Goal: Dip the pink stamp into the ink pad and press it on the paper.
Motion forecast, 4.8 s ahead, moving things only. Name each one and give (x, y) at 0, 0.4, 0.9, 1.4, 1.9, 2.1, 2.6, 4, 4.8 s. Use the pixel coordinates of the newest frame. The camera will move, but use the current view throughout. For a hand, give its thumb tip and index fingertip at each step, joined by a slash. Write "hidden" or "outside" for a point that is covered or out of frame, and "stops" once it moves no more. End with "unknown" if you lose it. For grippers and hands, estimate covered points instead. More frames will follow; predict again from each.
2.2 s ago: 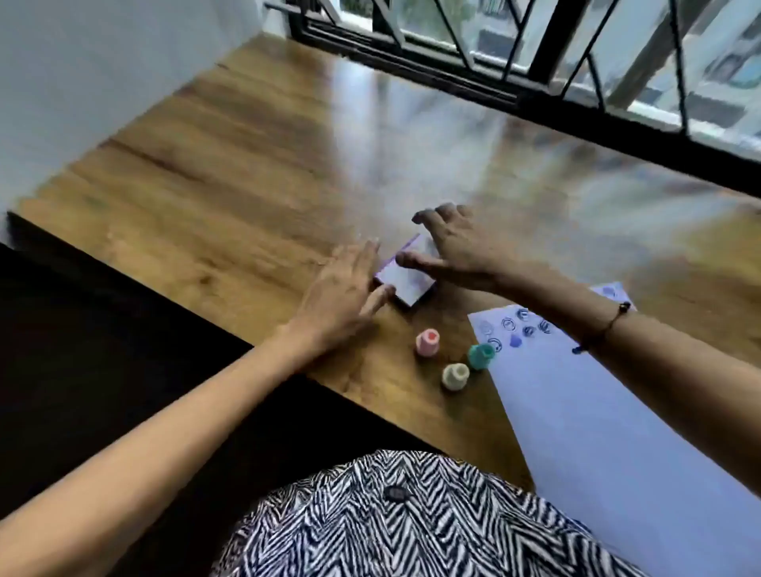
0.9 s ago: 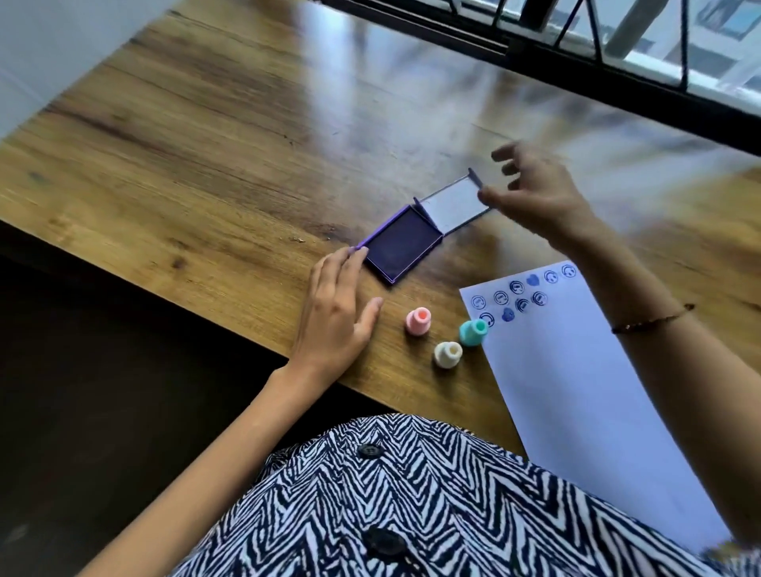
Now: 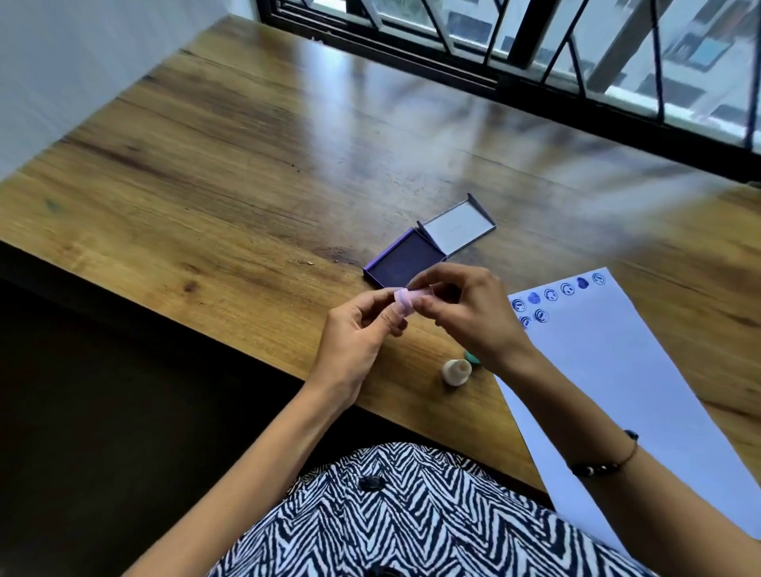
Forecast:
pink stamp: (414, 299) (428, 247) (484, 265) (535, 281) (583, 296) (569, 305) (554, 314) (566, 291) (541, 245)
pink stamp cap: (402, 302) (388, 300) (390, 300) (401, 299) (536, 301) (535, 306) (531, 305) (551, 288) hidden
left hand: (408, 302)/(414, 290) (389, 296)/(397, 298) (392, 296)/(401, 293) (403, 295)/(411, 293) (540, 298)/(532, 297) (539, 301)/(532, 297) (539, 301)/(531, 295) (555, 289)/(550, 289) (472, 265)/(480, 261)
right hand: (403, 296)/(406, 291) (429, 243)/(422, 241) (420, 246)/(414, 240) (419, 250)/(410, 244) (577, 301)/(577, 292) (572, 305)/(566, 297) (574, 306)/(568, 301) (560, 285)/(567, 279) (509, 322)/(500, 286)

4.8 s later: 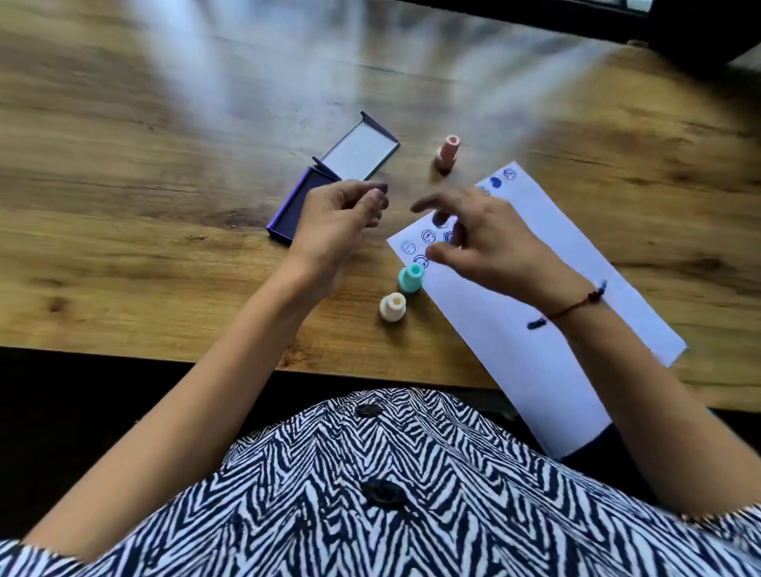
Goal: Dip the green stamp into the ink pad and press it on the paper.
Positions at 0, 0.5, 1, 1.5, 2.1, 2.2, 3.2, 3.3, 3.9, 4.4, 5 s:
green stamp: (411, 277) (390, 228) (301, 203) (315, 196) (507, 196) (500, 197) (566, 182) (554, 189) (327, 179) (311, 216) (327, 162)
green stamp cap: hidden (373, 235) (288, 238) (297, 230) (449, 225) (450, 226) (450, 229) (452, 226) (297, 259) (261, 270) (297, 255)
left hand: (379, 190)/(388, 184) (372, 239)/(379, 225) (288, 233)/(298, 240) (294, 227)/(305, 231) (446, 222)/(445, 218) (445, 223)/(445, 220) (453, 225)/(449, 221) (454, 223)/(451, 220) (290, 256)/(313, 259) (252, 267)/(277, 264) (289, 249)/(311, 249)
right hand: (432, 241)/(414, 205) (390, 231)/(381, 216) (309, 186)/(300, 180) (322, 194)/(304, 184) (507, 199)/(501, 186) (507, 196)/(496, 186) (566, 188)/(557, 170) (552, 195)/(547, 179) (331, 173)/(313, 168) (324, 212)/(303, 205) (330, 172)/(311, 162)

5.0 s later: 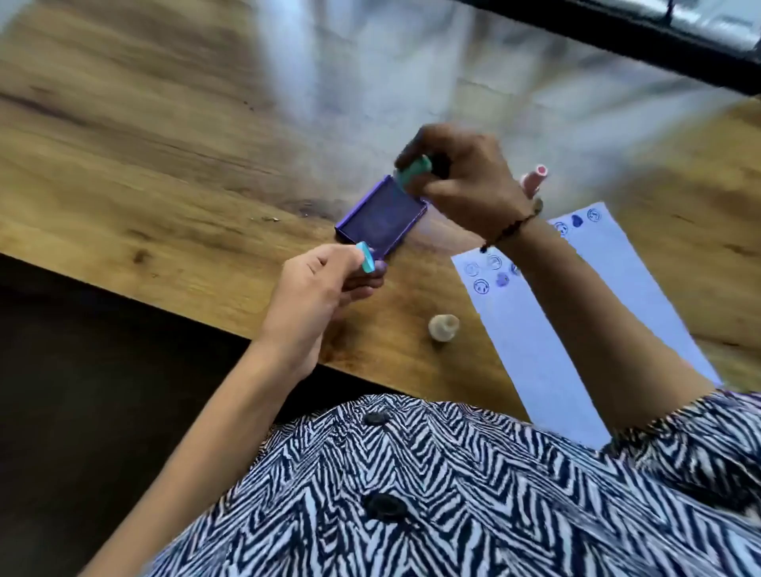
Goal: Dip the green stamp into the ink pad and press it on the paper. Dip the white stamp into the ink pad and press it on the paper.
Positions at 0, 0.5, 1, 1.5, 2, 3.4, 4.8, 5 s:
green stamp: (413, 171) (606, 227) (586, 234) (678, 213) (600, 214) (496, 199) stops
white stamp: (444, 327) (444, 327) (444, 327) (444, 327) (444, 327) (444, 327) hidden (385, 206)
green stamp cap: (365, 257) (556, 234) (553, 236) (552, 237) (569, 218) hidden hidden hidden
left hand: (359, 250)/(380, 254) (556, 228)/(551, 223) (559, 233)/(548, 223) (561, 235)/(549, 227) (565, 220)/(585, 221) (446, 237)/(458, 230) (331, 228)/(339, 233) (333, 228)/(340, 231)
right hand: (413, 182)/(397, 168) (602, 234)/(599, 220) (594, 237)/(589, 223) (667, 215)/(659, 199) (589, 218)/(601, 201) (436, 311)/(448, 280) (399, 192)/(387, 187) (397, 197)/(381, 193)

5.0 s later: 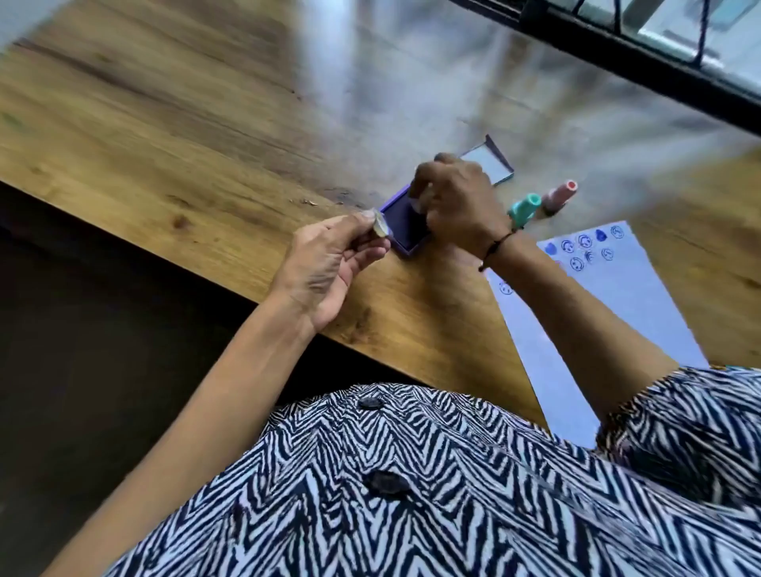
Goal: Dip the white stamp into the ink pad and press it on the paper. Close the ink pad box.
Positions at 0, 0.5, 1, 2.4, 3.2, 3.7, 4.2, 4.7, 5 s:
ink pad box lid: (484, 163) (484, 163) (484, 163) (484, 163) (484, 163) (484, 163) (493, 167) (496, 141) (475, 124)
white stamp: (419, 202) (477, 197) (649, 291) (637, 273) (630, 313) (588, 255) (554, 213) stops
white stamp cap: (379, 224) (412, 244) (585, 330) (581, 331) (603, 303) (566, 251) hidden hidden hidden
left hand: (374, 213)/(381, 216) (415, 243)/(422, 238) (580, 330)/(594, 311) (581, 334)/(591, 317) (597, 300)/(617, 301) (568, 251)/(572, 258) (505, 192)/(491, 158) (498, 162)/(467, 136) (475, 162)/(464, 110)
right hand: (432, 194)/(417, 189) (474, 192)/(466, 186) (640, 290)/(660, 284) (646, 271)/(635, 260) (617, 303)/(630, 296) (574, 249)/(580, 240) (566, 212)/(568, 193) (572, 117)/(592, 119) (535, 86)/(462, 147)

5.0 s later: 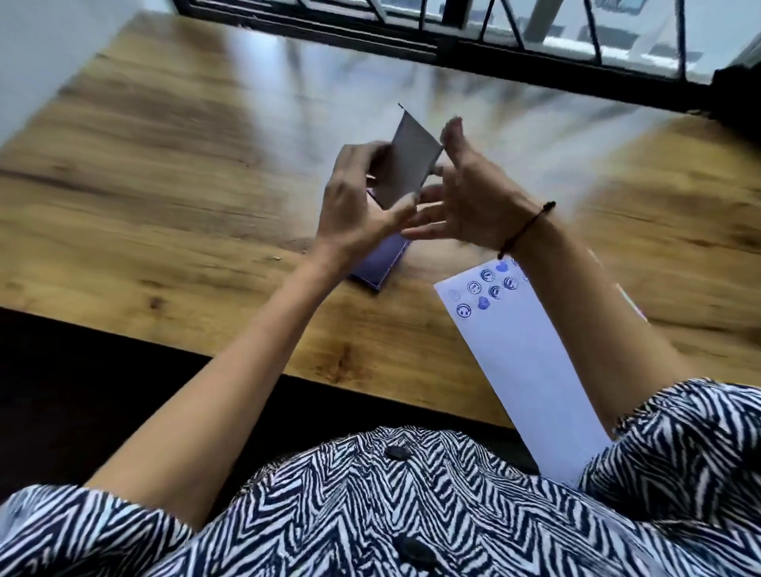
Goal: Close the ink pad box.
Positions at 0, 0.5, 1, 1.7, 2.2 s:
ink pad box lid: (404, 161) (392, 249) (390, 257) (379, 260) (377, 254)
left hand: (411, 195)/(391, 151) (317, 242)/(325, 204) (331, 244)/(341, 205) (324, 249)/(336, 209) (322, 248)/(334, 208)
right hand: (445, 120)/(397, 183) (376, 276)/(408, 243) (378, 286)/(405, 252) (367, 289)/(395, 252) (366, 280)/(397, 240)

